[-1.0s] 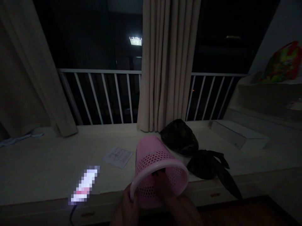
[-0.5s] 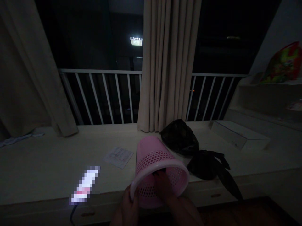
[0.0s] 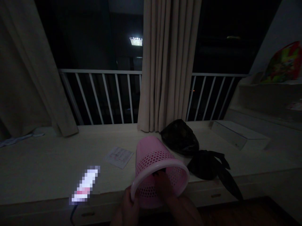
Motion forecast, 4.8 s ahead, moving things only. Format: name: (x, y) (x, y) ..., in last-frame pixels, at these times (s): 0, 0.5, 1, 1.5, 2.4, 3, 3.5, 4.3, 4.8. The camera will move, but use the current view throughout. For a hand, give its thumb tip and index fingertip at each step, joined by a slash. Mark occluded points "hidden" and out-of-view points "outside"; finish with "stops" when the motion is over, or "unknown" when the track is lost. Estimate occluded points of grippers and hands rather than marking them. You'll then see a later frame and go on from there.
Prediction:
right hand: (173, 206)/(170, 193) (171, 200)/(168, 187) (175, 196)/(168, 189) (174, 195)/(167, 188) (171, 198)/(165, 182) (168, 191)/(160, 180) (171, 194)/(163, 181) (155, 181)/(155, 176) (156, 180)/(155, 176)

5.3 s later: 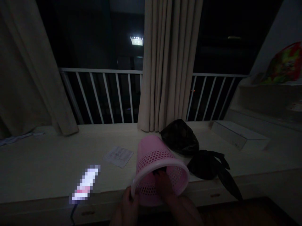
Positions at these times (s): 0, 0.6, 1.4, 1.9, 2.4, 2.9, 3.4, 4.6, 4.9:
left hand: (137, 189)/(135, 191) (138, 189)/(136, 191) (139, 188)/(136, 186) (136, 187)/(134, 184) (135, 186)/(135, 185) (136, 187)/(135, 187) (136, 187)/(135, 189) (136, 187)/(133, 185) (136, 187)/(133, 186)
right hand: (156, 180)/(155, 175) (157, 185)/(156, 177) (169, 186)/(160, 177) (160, 175)/(152, 172) (174, 197)/(169, 181) (173, 199)/(167, 179) (173, 196)/(166, 182) (172, 195)/(167, 190) (164, 189)/(162, 184)

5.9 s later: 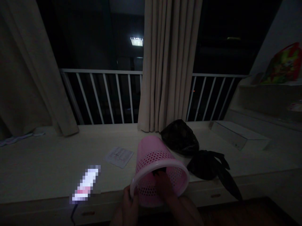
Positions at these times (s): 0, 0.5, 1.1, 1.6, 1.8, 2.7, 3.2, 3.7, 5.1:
right hand: (170, 192)/(163, 180) (165, 201)/(165, 185) (155, 182)/(155, 176) (172, 194)/(167, 188) (172, 200)/(169, 189) (174, 195)/(168, 188) (173, 199)/(167, 192) (174, 194)/(164, 188) (171, 190)/(166, 190)

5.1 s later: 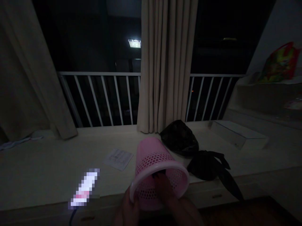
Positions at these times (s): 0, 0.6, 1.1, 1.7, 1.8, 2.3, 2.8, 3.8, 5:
right hand: (172, 192)/(166, 191) (172, 189)/(164, 192) (172, 194)/(167, 193) (164, 199)/(162, 201) (171, 197)/(167, 198) (171, 197)/(171, 192) (173, 192)/(166, 190) (173, 196)/(166, 195) (172, 196)/(166, 193)

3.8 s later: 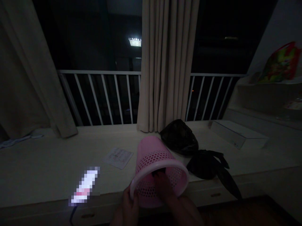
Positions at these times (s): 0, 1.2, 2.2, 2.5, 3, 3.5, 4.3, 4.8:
right hand: (172, 194)/(166, 194) (171, 195)/(165, 191) (172, 191)/(165, 192) (172, 190)/(165, 191) (173, 188)/(164, 190) (171, 190)/(166, 190) (170, 196)/(170, 191) (169, 190)/(163, 198)

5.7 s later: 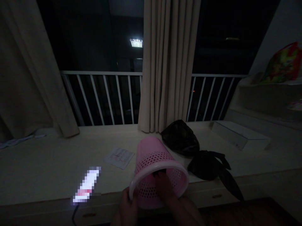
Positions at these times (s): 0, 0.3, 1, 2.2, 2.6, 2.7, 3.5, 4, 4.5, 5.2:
right hand: (171, 194)/(168, 190) (170, 189)/(165, 191) (171, 192)/(167, 187) (174, 200)/(170, 198) (159, 201)/(157, 203) (166, 198)/(162, 200) (173, 191)/(166, 198) (172, 189)/(168, 198) (170, 189)/(164, 198) (171, 191)/(167, 193)

